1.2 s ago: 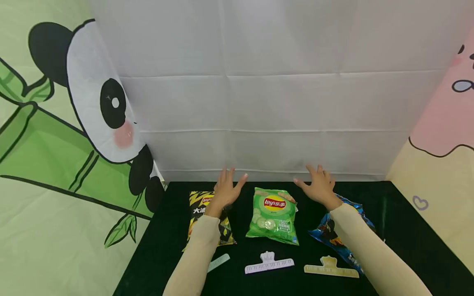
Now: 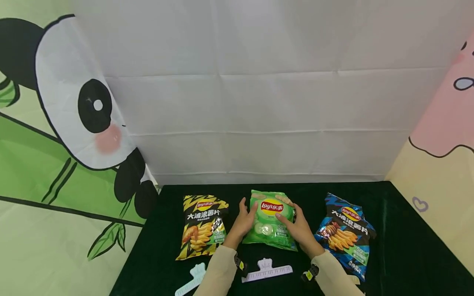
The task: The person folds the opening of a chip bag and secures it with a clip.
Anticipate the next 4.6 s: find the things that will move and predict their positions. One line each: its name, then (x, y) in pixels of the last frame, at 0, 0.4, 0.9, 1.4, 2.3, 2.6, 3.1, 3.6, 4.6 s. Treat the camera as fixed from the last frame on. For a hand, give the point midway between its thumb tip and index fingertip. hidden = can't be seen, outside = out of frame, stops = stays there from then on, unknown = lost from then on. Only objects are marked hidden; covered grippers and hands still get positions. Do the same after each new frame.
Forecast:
left hand: (244, 199) (244, 201) (242, 201) (240, 201) (269, 178) (270, 184) (269, 187) (265, 187) (264, 187)

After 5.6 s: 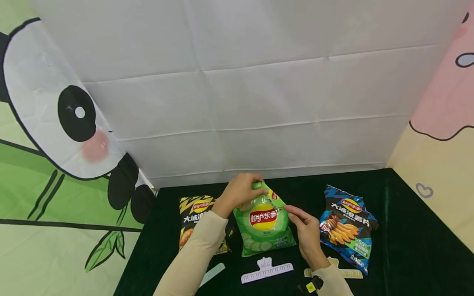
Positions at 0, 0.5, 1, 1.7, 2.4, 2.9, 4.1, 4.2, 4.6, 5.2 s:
lavender bag clip: (267, 271) (267, 271) (267, 271) (266, 271) (266, 277) (267, 268) (279, 201) (280, 199) (280, 201) (279, 205)
right hand: (281, 208) (281, 214) (269, 236) (258, 267) (257, 272) (256, 264) (282, 203) (283, 202) (281, 198) (278, 200)

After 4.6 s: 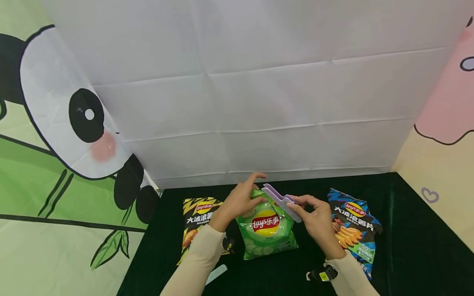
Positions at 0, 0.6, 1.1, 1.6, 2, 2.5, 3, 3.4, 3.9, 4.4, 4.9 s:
green Lay's chip bag: (267, 226) (268, 228) (268, 228) (267, 227) (267, 226) (267, 226) (268, 224) (269, 215) (269, 206) (268, 208) (268, 211)
lavender bag clip: (283, 203) (281, 207) (281, 206) (282, 207) (282, 206) (282, 206) (282, 201) (285, 193) (282, 185) (281, 188) (280, 191)
left hand: (260, 188) (262, 189) (262, 191) (239, 192) (245, 223) (247, 235) (248, 237) (245, 227) (244, 215) stops
right hand: (284, 199) (280, 202) (280, 201) (280, 203) (280, 214) (279, 228) (278, 232) (278, 222) (278, 209) (282, 211) (281, 213)

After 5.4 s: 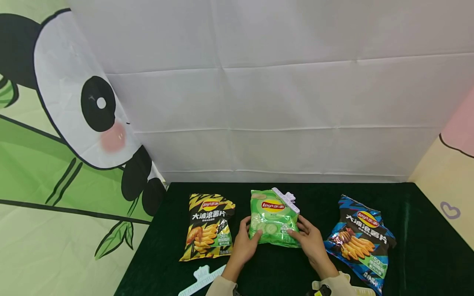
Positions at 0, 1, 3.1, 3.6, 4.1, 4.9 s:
green Lay's chip bag: (273, 218) (279, 223) (273, 200) stops
blue and black Lay's chip bag: (361, 241) (361, 241) (362, 238) (350, 229) (319, 227) (278, 236)
left hand: (249, 221) (258, 215) (327, 240) (317, 237) (290, 234) (253, 239)

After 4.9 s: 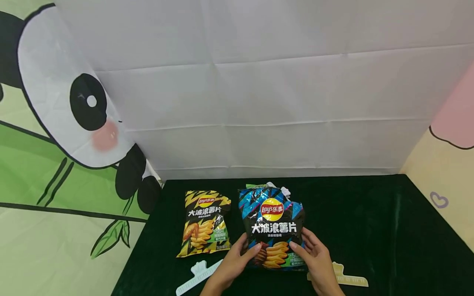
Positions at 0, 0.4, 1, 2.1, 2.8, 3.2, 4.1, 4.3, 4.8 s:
blue and black Lay's chip bag: (273, 230) (268, 242) (266, 249) (268, 252) (267, 254) stops
left hand: (249, 234) (245, 245) (230, 214) (257, 212) (256, 212) (258, 214) (256, 215) (258, 217) (257, 219)

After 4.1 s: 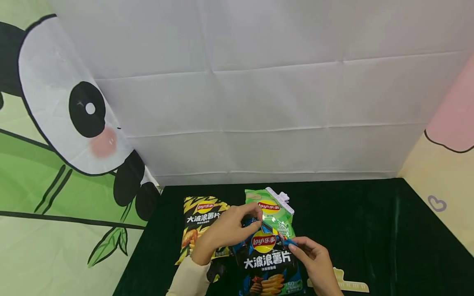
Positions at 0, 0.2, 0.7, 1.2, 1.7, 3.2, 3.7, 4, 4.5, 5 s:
pale yellow bag clip: (341, 283) (341, 283) (341, 283) (341, 283) (335, 280) (311, 254) (289, 246) (284, 243) (279, 238) (278, 237)
left hand: (256, 221) (258, 222) (257, 225) (257, 225) (256, 226) (257, 228) (256, 226) (251, 220) (248, 219) (246, 219)
right hand: (282, 241) (281, 242) (284, 243) (315, 259) (328, 275) (308, 250) (288, 242) (283, 237) (278, 234) (277, 231)

